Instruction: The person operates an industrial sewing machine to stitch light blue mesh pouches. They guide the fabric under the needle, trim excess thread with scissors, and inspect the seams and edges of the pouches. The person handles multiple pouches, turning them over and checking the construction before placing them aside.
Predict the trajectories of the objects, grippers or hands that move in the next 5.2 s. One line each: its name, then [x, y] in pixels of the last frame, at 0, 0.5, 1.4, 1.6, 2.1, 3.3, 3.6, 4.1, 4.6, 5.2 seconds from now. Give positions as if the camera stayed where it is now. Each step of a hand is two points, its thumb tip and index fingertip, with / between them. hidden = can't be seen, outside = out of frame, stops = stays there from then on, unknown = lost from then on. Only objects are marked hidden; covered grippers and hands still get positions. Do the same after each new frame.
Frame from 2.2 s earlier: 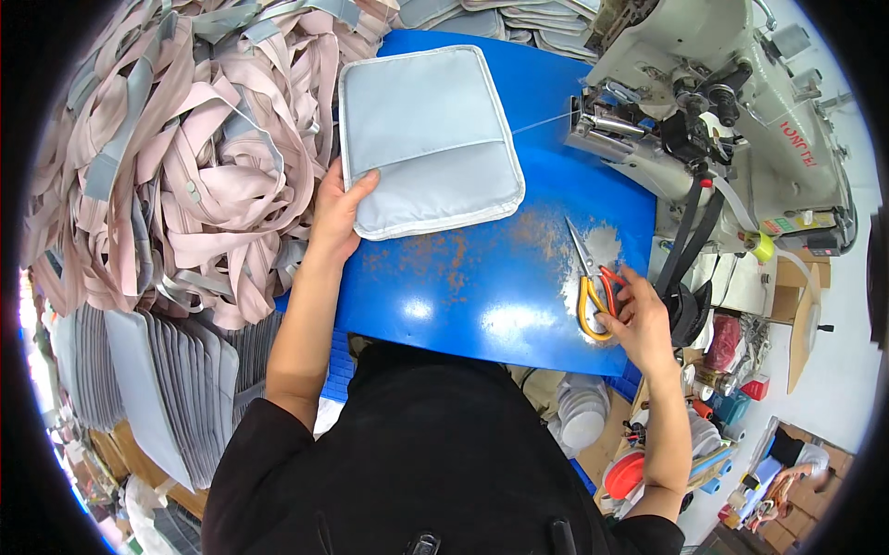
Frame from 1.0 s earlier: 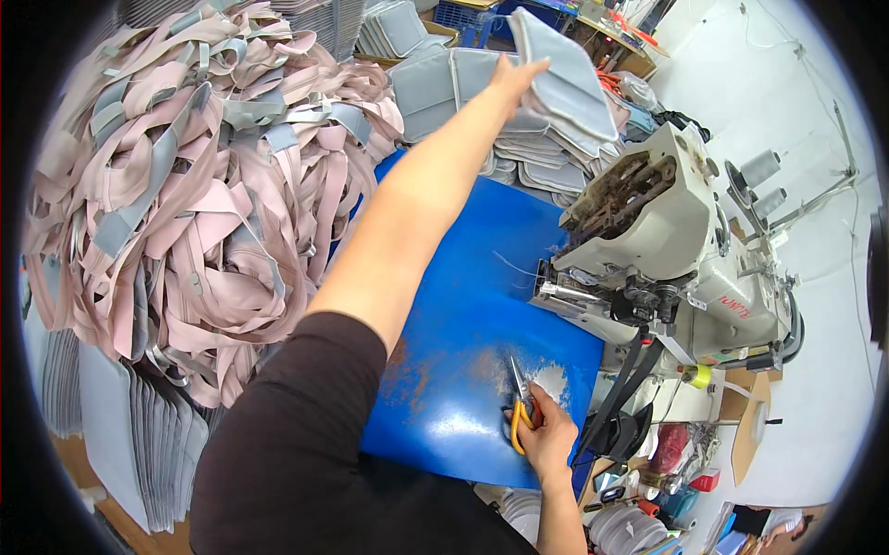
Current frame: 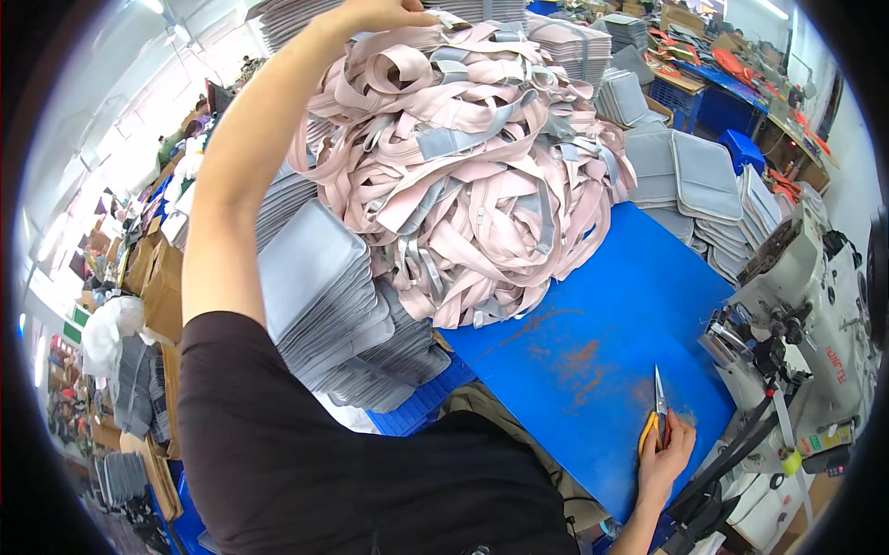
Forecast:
scissors with red and yellow handles: [658, 413] [656, 411] [675, 418] stops
pink zipper loop with gray tab: hidden hidden hidden [662, 253] hidden hidden hidden [649, 358] stops
light blue pouch panel with mesh pocket: hidden hidden hidden hidden hidden [610, 318] [602, 403] [602, 389] [597, 386] [597, 383]
left hand: [422, 21]/[411, 16] [334, 23]/[346, 7] unknown
right hand: [658, 433]/[674, 415] [656, 433]/[672, 414] [650, 350]/[688, 307] [644, 313]/[646, 290] [677, 349]/[639, 336] [655, 345]/[640, 327] [619, 394]/[627, 378] [631, 404]/[640, 399] [628, 402]/[632, 388] [630, 401]/[629, 391]

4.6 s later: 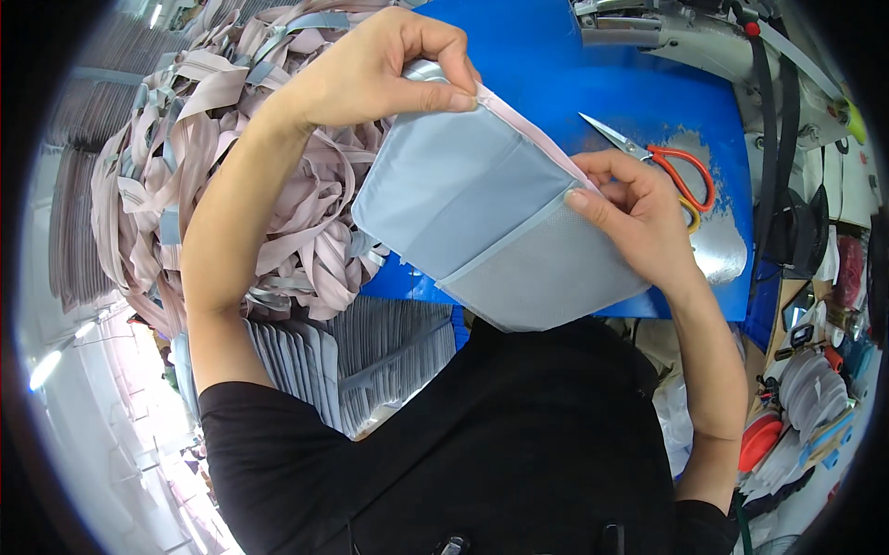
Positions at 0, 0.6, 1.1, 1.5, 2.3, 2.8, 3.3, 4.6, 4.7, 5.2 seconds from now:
pink zipper loop with gray tab: [528, 136] [524, 136] [530, 108] hidden hidden hidden [614, 180] [622, 127] [625, 129] [614, 202]
light blue pouch panel with mesh pocket: [503, 222] [495, 222] [484, 205] [491, 130] [508, 81] [505, 60] [491, 20] [536, 82] [536, 81] [495, 64]
left hand: [468, 113]/[456, 103] [459, 107]/[444, 97] [477, 59]/[454, 55] outside outside [523, 149]/[566, 81] [478, 111]/[582, 77] [552, 166]/[597, 87] [536, 177]/[589, 105] [479, 163]/[581, 130]
right hand: [572, 198]/[566, 175] [569, 197]/[562, 183] [568, 175]/[559, 171] [582, 86]/[571, 89] [599, 30]/[585, 35] [597, 29]/[581, 38] [605, 86]/[588, 70] [610, 122]/[596, 104] [615, 134]/[600, 117] [622, 158]/[594, 140]

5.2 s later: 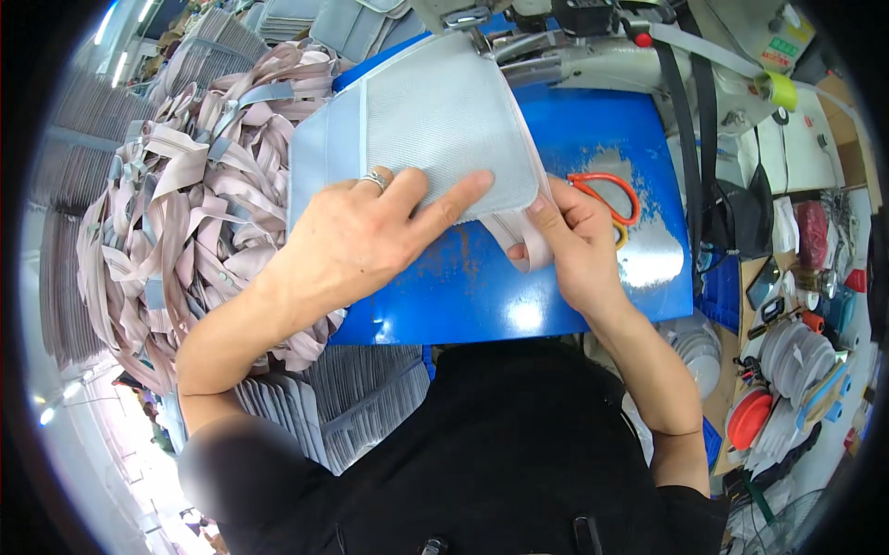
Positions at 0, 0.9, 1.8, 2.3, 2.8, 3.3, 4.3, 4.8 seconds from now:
pink zipper loop with gray tab: [528, 236] [480, 143] [519, 128] [507, 203] [462, 150] [503, 193] [469, 192] [512, 155]
light blue pouch panel with mesh pocket: [410, 132] [459, 62] [461, 170] [418, 111] [450, 57] [381, 106] [438, 105] [436, 126]
left hand: [406, 221]/[486, 180] [402, 92]/[438, 67] [471, 282]/[520, 239] [423, 202]/[506, 157] [408, 87]/[464, 61] [476, 108]/[487, 82] [416, 170]/[445, 117] [467, 194]/[495, 151]
right hand: [531, 195]/[508, 181] [492, 86]/[478, 90] [510, 135]/[489, 128] [520, 139]/[499, 124] [495, 91]/[482, 85] [497, 92]/[486, 88] [491, 183]/[530, 174] [518, 134]/[517, 108]

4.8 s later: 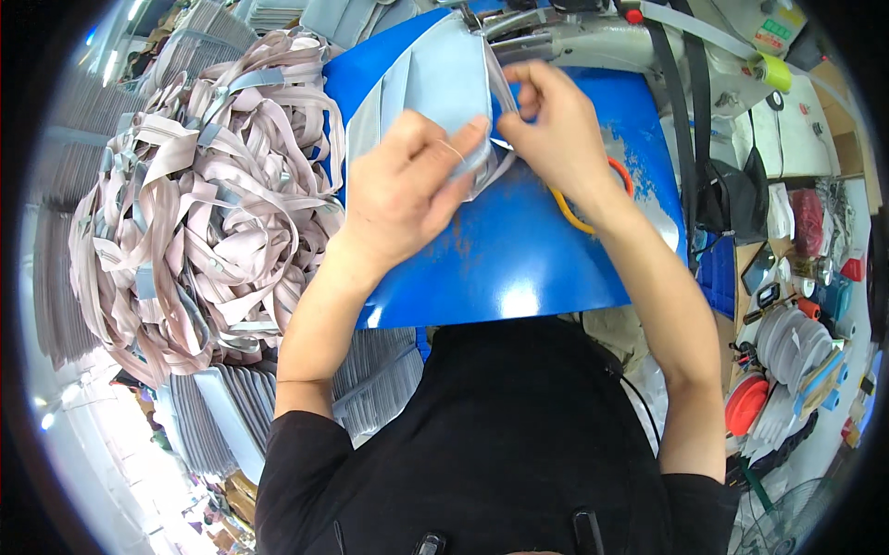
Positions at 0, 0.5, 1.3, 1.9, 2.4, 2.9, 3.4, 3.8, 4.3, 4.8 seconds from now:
pink zipper loop with gray tab: [501, 132] [480, 118] [447, 100] [463, 89] [514, 158] [562, 238] hidden hidden hidden hidden
light blue pouch panel with mesh pocket: [424, 104] [400, 99] [420, 45] [368, 137] [395, 137] [464, 162] [468, 156] [459, 136] [432, 143] [427, 139]
left hand: [456, 170]/[483, 126] [478, 143]/[509, 109] [416, 94]/[459, 51] [424, 71]/[460, 45] [444, 70]/[461, 42] [484, 79]/[478, 67] [465, 121]/[492, 77] [443, 82]/[457, 45] [352, 157]/[337, 122] [343, 151]/[339, 119]
right hand: [507, 112]/[505, 86] [505, 119]/[494, 110] [467, 66]/[479, 58] [485, 65]/[484, 66] [482, 60]/[481, 66] [492, 64]/[483, 71] [511, 102]/[494, 91] [497, 62]/[477, 62] [629, 24]/[594, 37] [534, 69]/[522, 75]

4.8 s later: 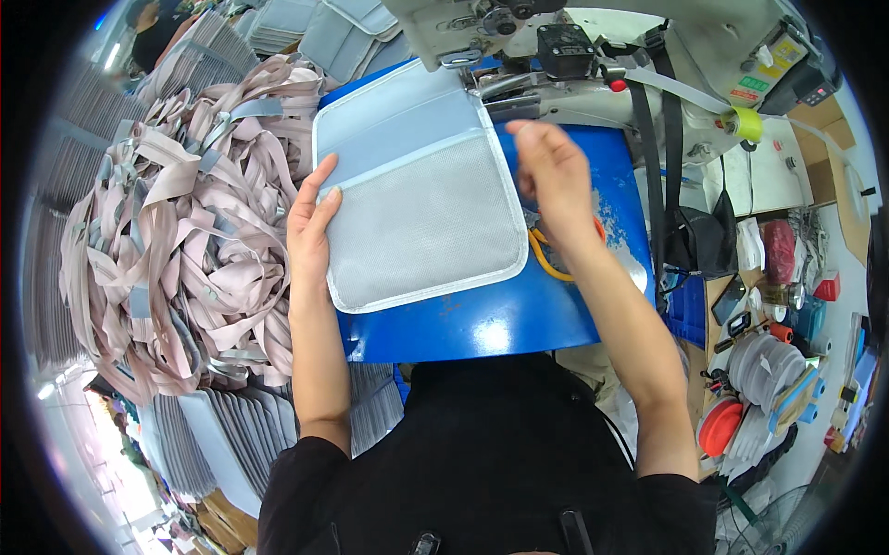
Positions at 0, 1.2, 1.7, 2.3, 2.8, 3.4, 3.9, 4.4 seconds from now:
scissors with red and yellow handles: [545, 239] [545, 239] [545, 239] [518, 210] [549, 211] [536, 262] stops
pink zipper loop with gray tab: hidden hidden hidden hidden hidden [354, 260] [357, 264] [467, 283]
light blue pouch panel with mesh pocket: [417, 187] [386, 102] [371, 172] [376, 182] [352, 197] [432, 303] [432, 308] [412, 285]
plain light blue fabric panel: hidden hidden hidden hidden [224, 458] [224, 458] [228, 463] [264, 384]
left hand: [339, 194]/[335, 161] [330, 112]/[340, 102] [346, 209]/[333, 194] [345, 210]/[337, 193] [353, 318]/[346, 268] [279, 391]/[273, 374] [206, 394]/[204, 390] [156, 343]/[140, 304]

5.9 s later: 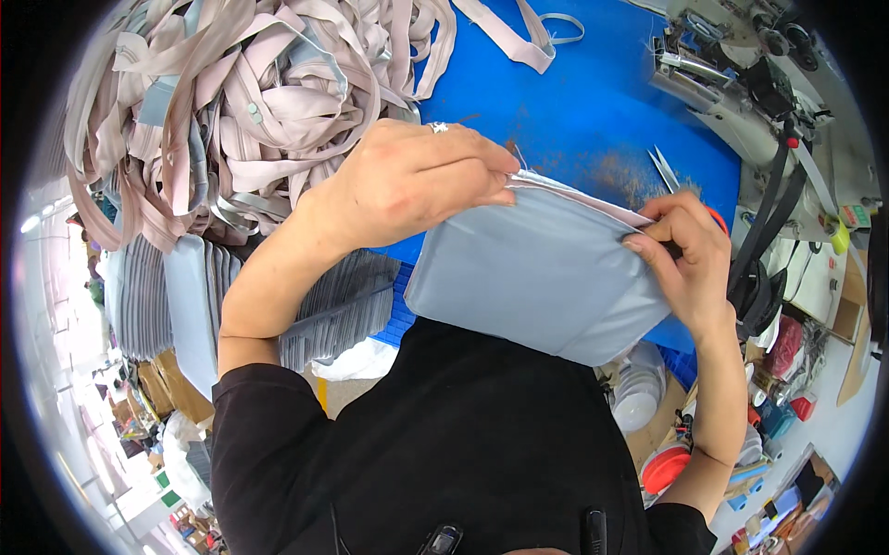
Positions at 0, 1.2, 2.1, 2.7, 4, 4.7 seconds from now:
pink zipper loop with gray tab: [604, 208] hidden hidden hidden [599, 77] [594, 82]
light blue pouch panel with mesh pocket: [556, 187] hidden hidden hidden [560, 76] [566, 73]
plain light blue fabric panel: [535, 271] [569, 125] [596, 92] [613, 46] [608, 24] outside
left hand: [501, 200]/[481, 182] [622, 29]/[599, 14] [668, 20]/[668, 8] [635, 99]/[651, 63] [649, 139]/[657, 134] [590, 6]/outside
right hand: [628, 244]/[651, 240] [645, 137]/[633, 149] [669, 91]/[650, 96] [668, 79]/[652, 77] [658, 66]/[649, 69] [662, 71]/[652, 78]

